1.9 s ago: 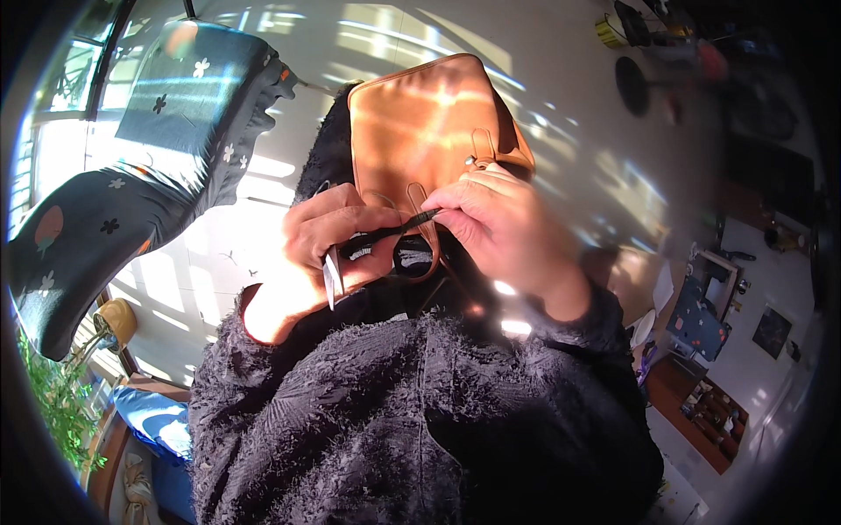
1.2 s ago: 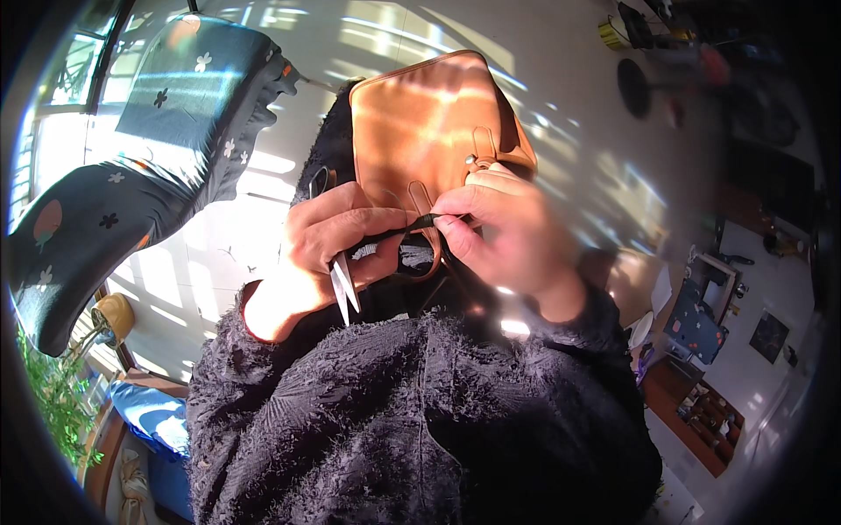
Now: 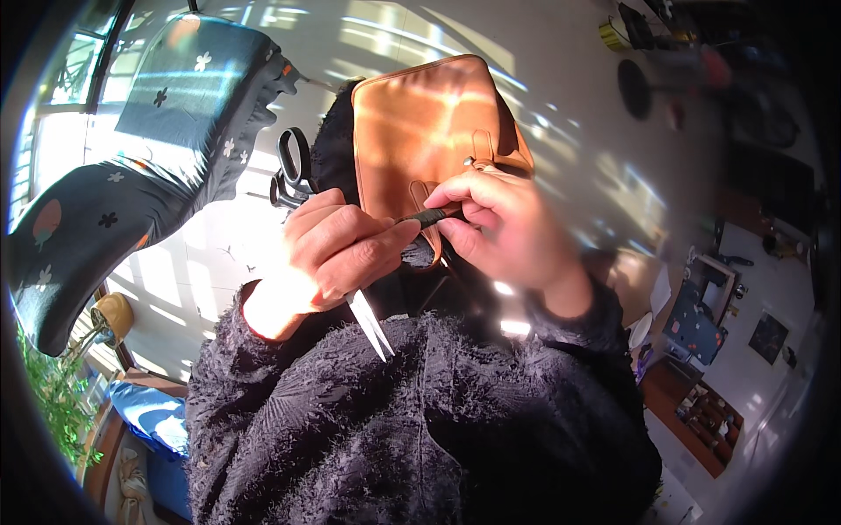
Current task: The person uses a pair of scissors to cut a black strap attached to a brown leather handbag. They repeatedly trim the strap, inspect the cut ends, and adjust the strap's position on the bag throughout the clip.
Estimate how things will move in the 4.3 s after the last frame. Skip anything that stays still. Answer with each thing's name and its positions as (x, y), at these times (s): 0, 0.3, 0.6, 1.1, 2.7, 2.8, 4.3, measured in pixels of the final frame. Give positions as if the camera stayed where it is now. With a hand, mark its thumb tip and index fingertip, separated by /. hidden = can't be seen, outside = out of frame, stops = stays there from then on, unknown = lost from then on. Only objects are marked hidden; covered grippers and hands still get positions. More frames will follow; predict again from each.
left hand: (391, 249)/(405, 228) (388, 244)/(409, 226) (384, 244)/(405, 216) (379, 236)/(406, 216) (386, 237)/(405, 206) stops

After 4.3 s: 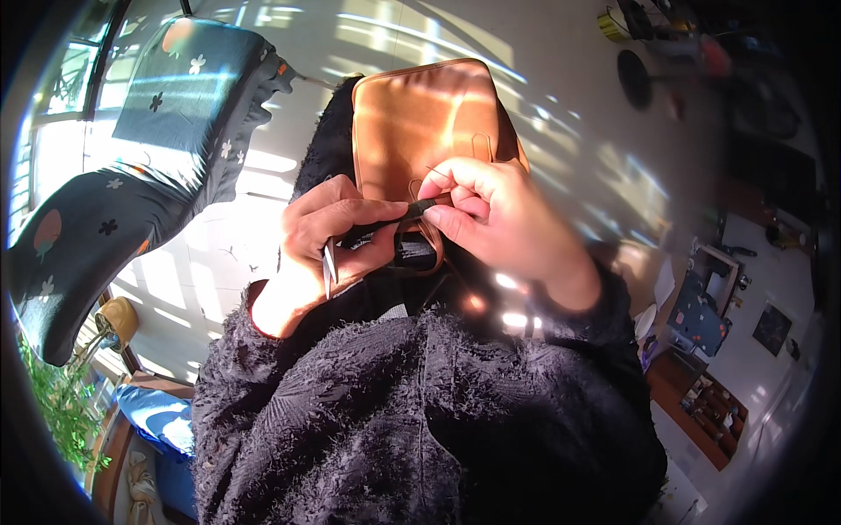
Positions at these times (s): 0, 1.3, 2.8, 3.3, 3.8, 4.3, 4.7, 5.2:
brown leather handbag: (432, 142) (433, 142) (425, 134) (413, 128) (413, 112) (405, 118) stops
black-handled scissors: (327, 247) (329, 247) (332, 241) (313, 182) (334, 142) (333, 146) stops
left hand: (386, 231)/(401, 203) (384, 228)/(400, 204) (384, 223)/(394, 175) (358, 158)/(388, 164) (375, 129)/(405, 151) (374, 134)/(382, 161) (370, 135)/(380, 162) (365, 132)/(378, 163)
right hand: (436, 216)/(439, 205) (434, 211)/(438, 204) (447, 183)/(446, 168) (422, 136)/(421, 111) (437, 133)/(441, 122) (437, 157)/(434, 150) (432, 157)/(431, 153) (427, 159)/(427, 155)

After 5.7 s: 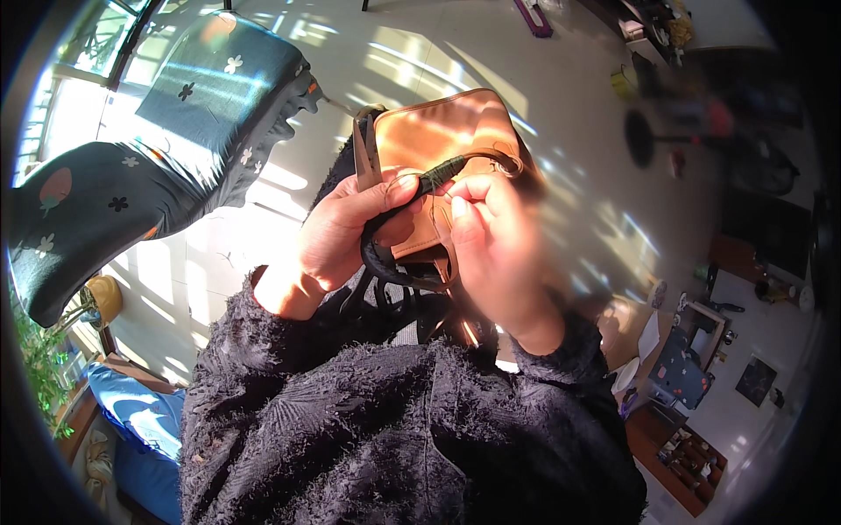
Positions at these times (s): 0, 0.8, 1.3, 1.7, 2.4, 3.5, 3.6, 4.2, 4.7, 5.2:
left hand: (409, 173)/(412, 202) (404, 173)/(419, 198) (407, 173)/(408, 204) (407, 172)/(416, 201) (411, 176)/(434, 190) (412, 180)/(415, 204) (413, 179)/(420, 200) (413, 172)/(439, 184) (418, 172)/(424, 196) (414, 174)/(426, 196)
right hand: (455, 206)/(457, 203) (459, 204)/(453, 207) (456, 203)/(448, 206) (461, 197)/(452, 203) (475, 185)/(476, 181) (461, 199)/(458, 205) (465, 198)/(459, 204) (474, 189)/(488, 176) (468, 190)/(474, 188) (449, 228)/(458, 219)

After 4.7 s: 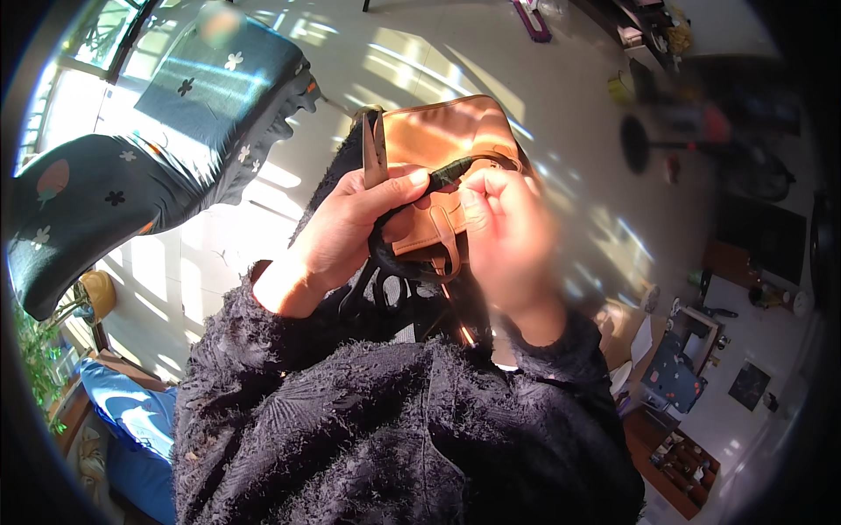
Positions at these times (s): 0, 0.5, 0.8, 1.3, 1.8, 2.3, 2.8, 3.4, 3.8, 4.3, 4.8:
right hand: (468, 190)/(473, 189) (448, 227)/(458, 219) (439, 205)/(464, 194) (464, 193)/(470, 200) (477, 178)/(484, 180) (472, 206)/(472, 206) (484, 203)/(483, 203) (464, 208)/(468, 211) stops

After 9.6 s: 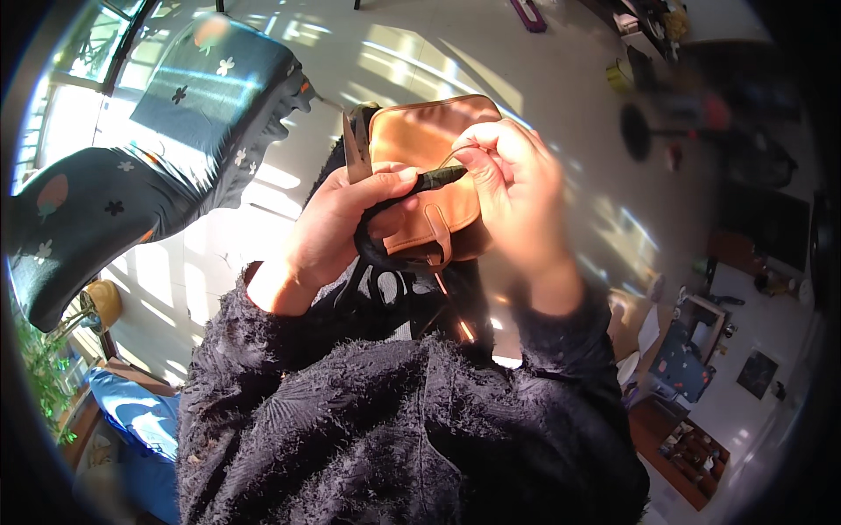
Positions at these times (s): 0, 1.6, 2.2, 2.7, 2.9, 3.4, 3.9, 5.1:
brown leather handbag: (434, 163) (406, 96) (411, 102) stops
black-handled scissors: (360, 176) (371, 178) (395, 199) (411, 198) stops
left hand: (405, 175)/(412, 195) (414, 143)/(457, 161) (446, 188)/(467, 177) (459, 180)/(475, 173) (457, 179)/(474, 173) (458, 182)/(475, 176) (458, 184)/(474, 176) (460, 179)/(481, 180)
right hand: (459, 152)/(468, 152) (492, 257)/(505, 248) (530, 229)/(533, 218) (523, 218)/(528, 220) (524, 222)/(526, 222) (520, 222)/(519, 223) (508, 219)/(515, 222) (507, 228)/(500, 208)

